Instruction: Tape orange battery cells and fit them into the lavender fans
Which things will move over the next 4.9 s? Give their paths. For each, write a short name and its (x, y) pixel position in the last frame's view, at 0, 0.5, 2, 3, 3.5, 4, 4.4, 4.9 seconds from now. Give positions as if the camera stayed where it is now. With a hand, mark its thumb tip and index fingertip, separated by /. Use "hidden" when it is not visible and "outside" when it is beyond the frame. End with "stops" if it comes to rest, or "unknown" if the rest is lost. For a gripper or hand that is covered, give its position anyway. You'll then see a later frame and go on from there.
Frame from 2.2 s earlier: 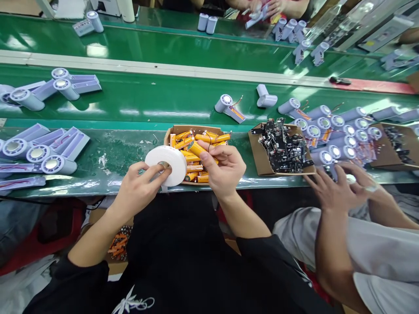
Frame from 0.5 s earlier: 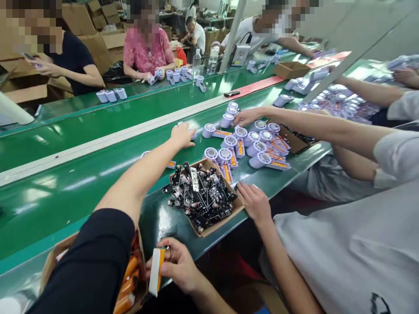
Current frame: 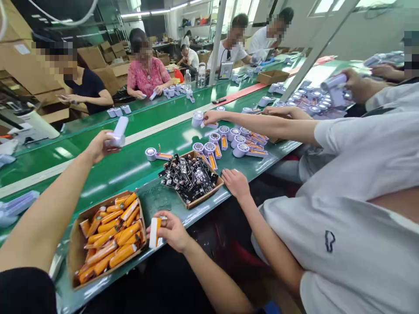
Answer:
white tape roll: (55, 264) (55, 264) (45, 273) (52, 288) (51, 272) (56, 239) (67, 242) (35, 278)
orange battery cell: (155, 232) (125, 226) (91, 188) stops
orange battery cell: hidden hidden hidden (81, 279) (66, 260) (76, 238) (97, 223) (149, 176)
lavender handheld fan: (118, 133) hidden (79, 190) stops
right hand: (154, 233)/(154, 217) (133, 222)/(140, 205) (98, 233)/(100, 223) (77, 285)/(72, 275) (50, 296)/(62, 273) (54, 266)/(77, 233) (79, 238)/(100, 216) (138, 185)/(146, 171)

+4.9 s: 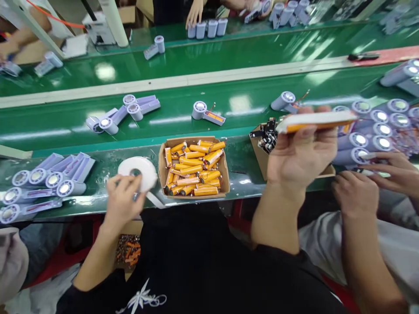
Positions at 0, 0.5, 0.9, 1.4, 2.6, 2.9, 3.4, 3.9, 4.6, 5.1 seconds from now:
white tape roll: (137, 174) (116, 170) (116, 170) (116, 170) (116, 170) (116, 170) (116, 170) (116, 170) (125, 172) (133, 166)
orange battery cell: (316, 123) (264, 149) (235, 135) (186, 118) (194, 119) (195, 116) (197, 111) (199, 105) (237, 98) (237, 98)
lavender handheld fan: (141, 109) (141, 109) (164, 115) (171, 117) (186, 122) (189, 121) (194, 119) (190, 108) (227, 104) (227, 104)
left hand: (147, 194)/(148, 180) (151, 118)/(149, 113) (166, 121)/(168, 122) (173, 114)/(174, 116) (185, 112)/(185, 114) (187, 112)/(188, 113) (192, 112)/(192, 113) (188, 107)/(190, 105) (127, 188)/(130, 171) (145, 184)/(144, 173)
right hand: (287, 130)/(297, 116) (258, 150)/(278, 142) (220, 140)/(235, 122) (183, 121)/(179, 112) (189, 119)/(184, 117) (192, 120)/(188, 120) (195, 120)/(195, 119) (206, 125)/(200, 122) (218, 148)/(219, 145) (199, 166)/(207, 167)

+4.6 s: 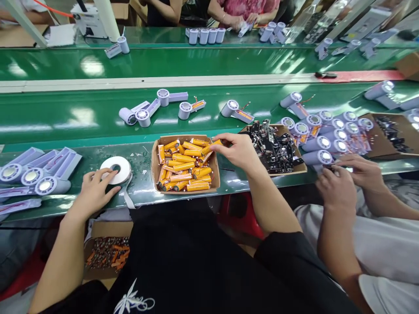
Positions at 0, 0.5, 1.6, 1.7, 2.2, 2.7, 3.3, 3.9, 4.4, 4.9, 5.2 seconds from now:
white tape roll: (116, 170) (125, 163) (116, 149) (138, 161) (170, 175) (182, 194) (170, 194) (121, 177) stops
orange battery cell: hidden (200, 165) (205, 205) (213, 190) (199, 181) (216, 172) (204, 169) (239, 166) (232, 168) (219, 140) (146, 104)
lavender handheld fan: (170, 97) (170, 97) (170, 97) (170, 97) (170, 97) (170, 97) (170, 97) (170, 97) (200, 83) (132, 117) (137, 117)
left hand: (117, 187)/(121, 169) (138, 182)/(136, 170) (132, 169)/(133, 158) (140, 177)/(146, 169) (160, 188)/(178, 180) (178, 204)/(187, 195) (174, 215)/(187, 209) (178, 123)/(178, 111) (193, 95)/(194, 92) (131, 123)/(133, 123) (138, 117)/(140, 117)
right hand: (210, 146)/(210, 144) (193, 163)/(200, 164) (200, 221)/(191, 203) (205, 206)/(196, 184) (189, 190)/(191, 180) (218, 168)/(217, 158) (209, 162)/(213, 154) (235, 166)/(244, 162) (229, 170)/(234, 164) (211, 148)/(226, 134) (143, 111)/(145, 96)

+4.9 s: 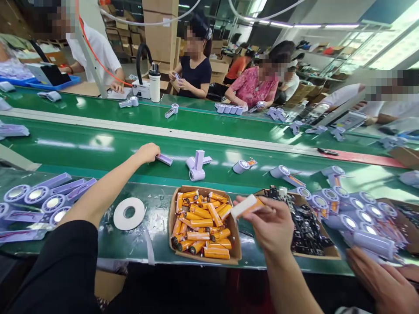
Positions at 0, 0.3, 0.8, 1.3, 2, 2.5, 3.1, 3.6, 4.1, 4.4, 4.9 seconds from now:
white tape roll: (129, 213) (129, 213) (129, 213) (129, 213) (126, 214) (124, 215) (139, 213) (173, 226) (184, 231) (188, 234) (129, 208)
orange battery cell: (247, 207) (179, 154) (172, 160) (178, 158) (182, 161) (230, 170) stops
orange battery cell: hidden hidden hidden hidden hidden hidden hidden (242, 217) (220, 234) (242, 236) (265, 229)
lavender handheld fan: (160, 158) (161, 158) (164, 160) (174, 159) (179, 159) (213, 162) stops
left hand: (155, 161)/(157, 162) (163, 157)/(164, 157) (170, 153)/(171, 155) (173, 152)/(175, 152) (178, 150)/(179, 150) (119, 232)/(129, 218) (147, 230)/(152, 218) (164, 239)/(176, 233) (170, 239)/(187, 237) (191, 247)/(198, 235) (131, 225)/(129, 212)
right hand: (240, 214)/(256, 203) (174, 158)/(178, 146) (173, 163)/(169, 156) (176, 164)/(173, 156) (180, 154)/(180, 155) (215, 239)/(211, 243) (190, 279)/(196, 268) (236, 218)/(242, 206) (209, 238)/(208, 217) (224, 223)/(222, 206) (256, 232)/(267, 224)

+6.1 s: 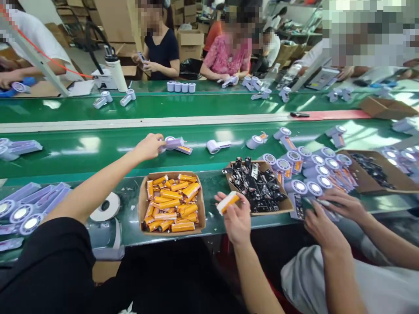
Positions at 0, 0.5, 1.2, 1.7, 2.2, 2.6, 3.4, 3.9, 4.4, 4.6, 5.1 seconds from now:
white tape roll: (105, 206) (105, 206) (105, 206) (105, 206) (108, 205) (122, 206) (127, 202) (147, 219) (151, 215) (149, 205) (159, 225)
orange battery cell: (228, 202) (165, 145) (179, 147) (188, 149) stops
orange battery cell: hidden hidden hidden hidden hidden hidden hidden (161, 205) (157, 222) (162, 218) (204, 234)
lavender handheld fan: (170, 143) (156, 154) (159, 154) (158, 151) (180, 146) stops
lavender handheld fan: (217, 146) (217, 146) (217, 146) (223, 148) (214, 178) (213, 175) stops
left hand: (161, 152)/(166, 148) (145, 150)/(146, 151) (153, 147)/(154, 148) (146, 157)/(145, 146) (103, 222)/(107, 208) (113, 222)/(119, 216) (120, 222)/(121, 213) (130, 238)/(140, 232) (120, 240)/(143, 238) (127, 241)/(144, 237) (159, 258)/(165, 249)
right hand: (227, 202)/(234, 195) (152, 150)/(151, 141) (156, 160)/(155, 155) (214, 148)/(213, 136) (202, 163)/(207, 166) (140, 226)/(147, 221) (167, 206)/(170, 202) (160, 221)/(165, 213) (155, 239)/(157, 224) (146, 232)/(157, 213) (203, 237)/(210, 215)

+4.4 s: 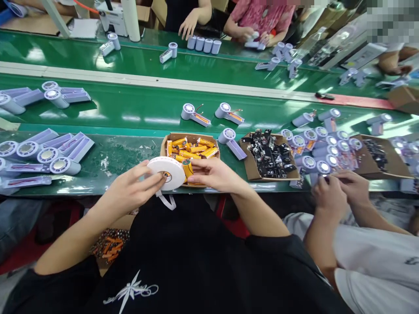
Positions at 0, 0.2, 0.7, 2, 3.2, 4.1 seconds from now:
white tape roll: (166, 173) (166, 164) (173, 184) (133, 164) stops
orange battery cell: (188, 168) (200, 162) (236, 179) (291, 211) (185, 110) (185, 117)
lavender handheld fan: (231, 141) (231, 141) (231, 141) (234, 142) (183, 120) (180, 112)
left hand: (149, 182)/(171, 182) (159, 182)/(176, 179) (184, 199)/(194, 190) (229, 140)/(228, 140) (180, 114)/(182, 114) (173, 121)/(178, 115)
right hand: (187, 180)/(186, 171) (186, 169)/(191, 158) (240, 177)/(239, 166) (296, 212)/(306, 214) (183, 115)/(182, 107) (195, 127)/(194, 126)

